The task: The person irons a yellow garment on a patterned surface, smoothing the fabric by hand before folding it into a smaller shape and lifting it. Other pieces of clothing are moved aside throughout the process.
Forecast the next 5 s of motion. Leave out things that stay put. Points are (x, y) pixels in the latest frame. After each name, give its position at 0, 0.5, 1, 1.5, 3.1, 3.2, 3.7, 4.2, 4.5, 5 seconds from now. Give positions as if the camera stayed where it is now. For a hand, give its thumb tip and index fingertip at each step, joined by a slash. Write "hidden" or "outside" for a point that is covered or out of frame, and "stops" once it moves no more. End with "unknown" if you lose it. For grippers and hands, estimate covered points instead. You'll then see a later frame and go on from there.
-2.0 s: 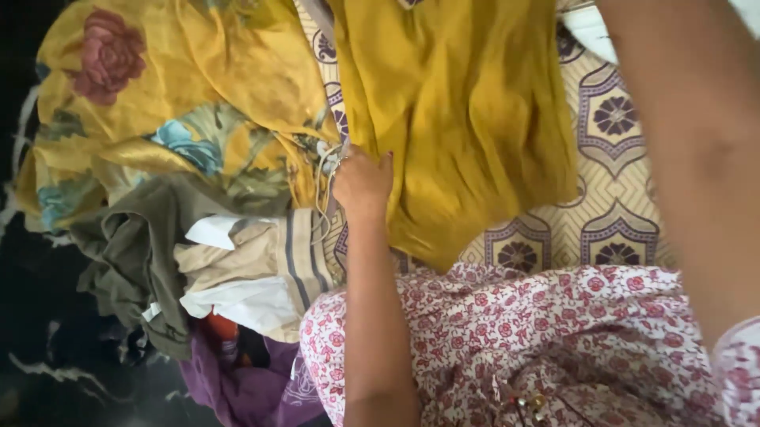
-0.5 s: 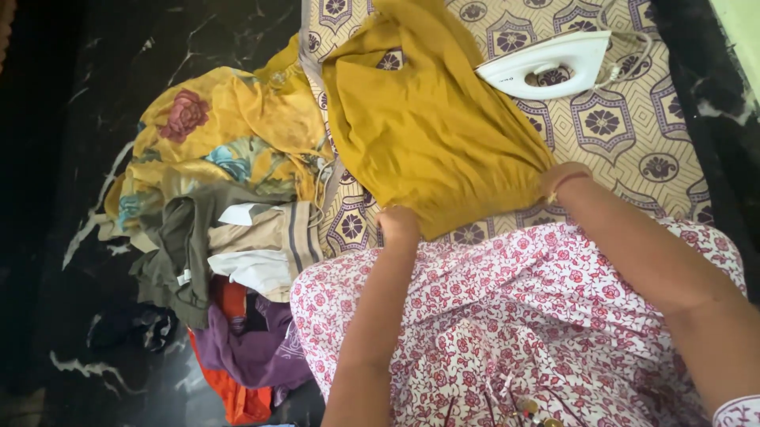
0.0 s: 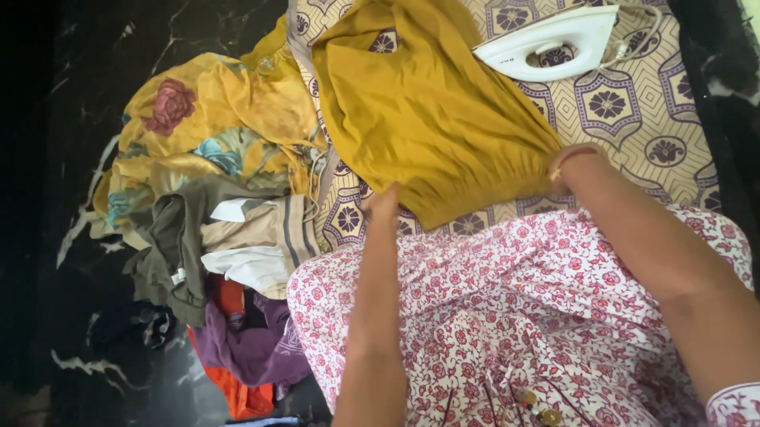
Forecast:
mustard yellow top: (430, 119) (421, 110) (416, 130) (420, 137) (423, 154) (422, 154) (417, 142) (417, 142) (417, 142) (405, 146)
white electric iron: (553, 45) (553, 45) (553, 45) (583, 51) hidden hidden (501, 118) (486, 184) (481, 115) (499, 200)
left hand: (403, 184)/(384, 187) (423, 201)/(406, 166) (388, 204)/(371, 194) (531, 256)/(536, 214) (542, 170)/(530, 168) (543, 178)/(533, 172) (470, 223)/(461, 210) (391, 252)/(360, 186) (397, 207)/(362, 180) (363, 198)/(352, 197)
right hand: (549, 185)/(559, 167) (528, 194)/(519, 154) (496, 224)/(496, 214) (558, 94)/(554, 72) unknown

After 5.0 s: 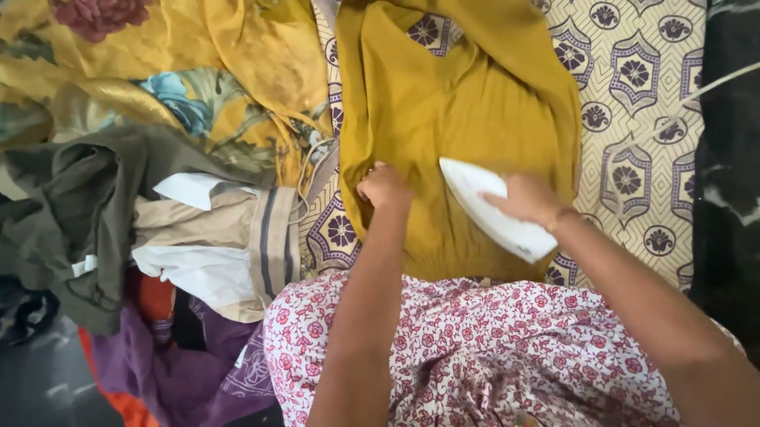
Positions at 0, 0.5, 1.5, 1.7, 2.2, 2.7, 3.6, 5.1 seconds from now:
white electric iron: (499, 209) (501, 123) (500, 109) (504, 80) (524, 177) (542, 110) (600, 117) (512, 169)
left hand: (393, 175)/(378, 171) (397, 178)/(391, 179) (398, 174)/(390, 170) (397, 173)/(390, 171) (474, 206)/(463, 153) (470, 223)/(459, 155) (473, 223)/(461, 156) (465, 194)/(438, 133)
right hand: (481, 191)/(504, 194) (486, 100)/(515, 108) (484, 81)/(512, 92) (487, 52)/(511, 67) (505, 158)/(530, 164) (528, 82)/(556, 101) (589, 89)/(618, 107) (498, 149)/(524, 156)

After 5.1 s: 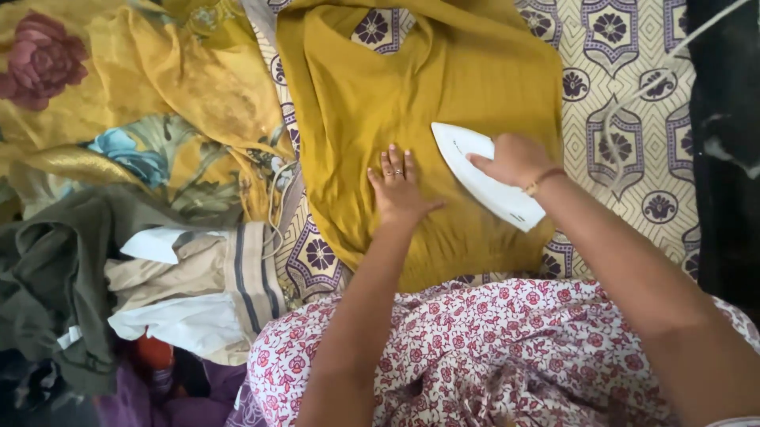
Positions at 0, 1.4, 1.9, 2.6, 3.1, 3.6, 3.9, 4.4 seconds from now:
mustard yellow top: (425, 140) (425, 140) (425, 140) (452, 127) (455, 124) (453, 130) (457, 126) (458, 123)
white electric iron: (487, 174) (490, 141) (518, 101) (544, 189) (505, 183) (514, 191) (487, 192) (517, 189)
left hand: (446, 205)/(407, 148) (434, 213)/(406, 145) (428, 214)/(403, 146) (400, 189)/(376, 178) (384, 188)/(376, 185) (380, 180)/(374, 180) stops
right hand: (470, 154)/(499, 156) (474, 126)/(504, 135) (500, 68)/(530, 82) (529, 200)/(540, 180) (492, 200)/(501, 177) (502, 220)/(515, 194) (474, 212)/(494, 188) (500, 209)/(516, 180)

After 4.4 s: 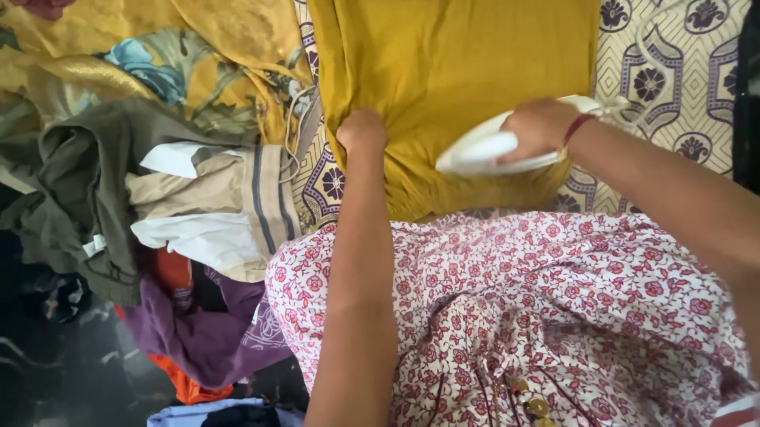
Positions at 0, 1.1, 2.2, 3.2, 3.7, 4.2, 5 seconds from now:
mustard yellow top: (457, 69) (453, 72) (435, 74) (441, 81) (441, 81) (448, 85) (453, 83)
white electric iron: (513, 142) (497, 88) (567, 43) (614, 44) (601, 96) (635, 91) (671, 91)
left hand: (372, 125)/(368, 123) (369, 126)/(365, 127) (371, 138)/(361, 138) (475, 183)/(457, 112) (470, 181)/(452, 113) (443, 191)/(425, 174) (391, 141)/(368, 137)
right hand: (493, 162)/(514, 134) (465, 94)/(498, 73) (544, 38)/(593, 32) (583, 33)/(616, 10) (573, 90)/(606, 88) (580, 112)/(608, 99) (545, 130)/(561, 132)

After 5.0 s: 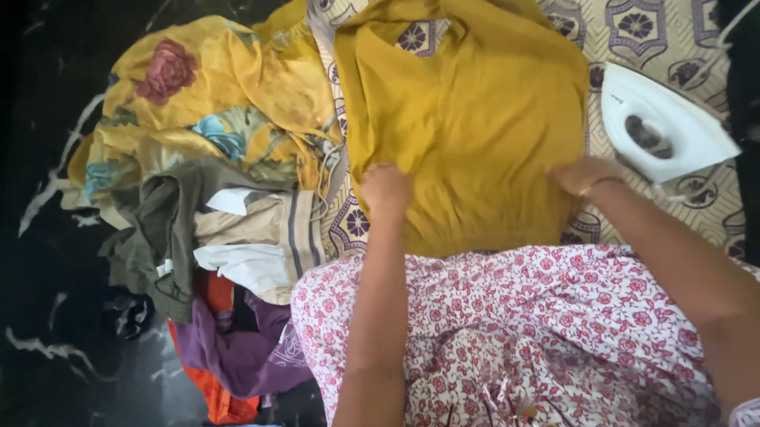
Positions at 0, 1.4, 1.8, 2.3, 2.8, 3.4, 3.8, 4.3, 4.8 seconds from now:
mustard yellow top: (465, 128) hidden (516, 118) (510, 117) (513, 132) (502, 129) (490, 141) (482, 138) (460, 143)

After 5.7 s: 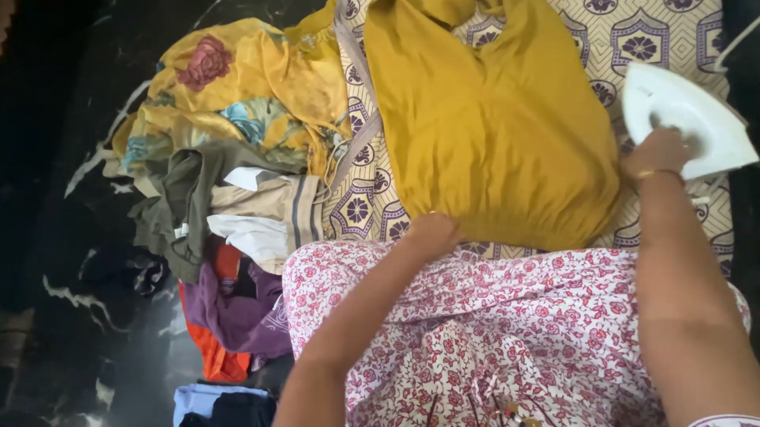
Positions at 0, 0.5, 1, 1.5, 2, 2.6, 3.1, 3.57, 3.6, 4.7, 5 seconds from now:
mustard yellow top: (496, 125) (508, 119) (517, 115) (514, 101) (496, 97) (505, 103) (528, 118) (522, 107) stops
white electric iron: (682, 123) (681, 74) (481, 184) (435, 101) (442, 173) (434, 130) (510, 167) (462, 51) (462, 49) (432, 73) (434, 97)
left hand: (464, 240)/(449, 235) (440, 215)/(433, 207) (428, 185)/(429, 185) (406, 164)/(407, 157) (401, 158)/(401, 153) (397, 159)/(396, 156) (466, 198)/(458, 186) (475, 203)/(461, 190) (474, 203)/(462, 190) (450, 190)/(444, 188) (417, 169)/(419, 175)
right hand: (626, 154)/(661, 140) (688, 104)/(707, 95) (486, 177)/(500, 173) (432, 86)/(457, 108) (442, 168)/(463, 164) (427, 119)/(458, 122) (509, 158)/(539, 156) (452, 53)/(470, 46) (453, 52)/(471, 48) (426, 60)/(452, 66) (428, 86)/(455, 103)

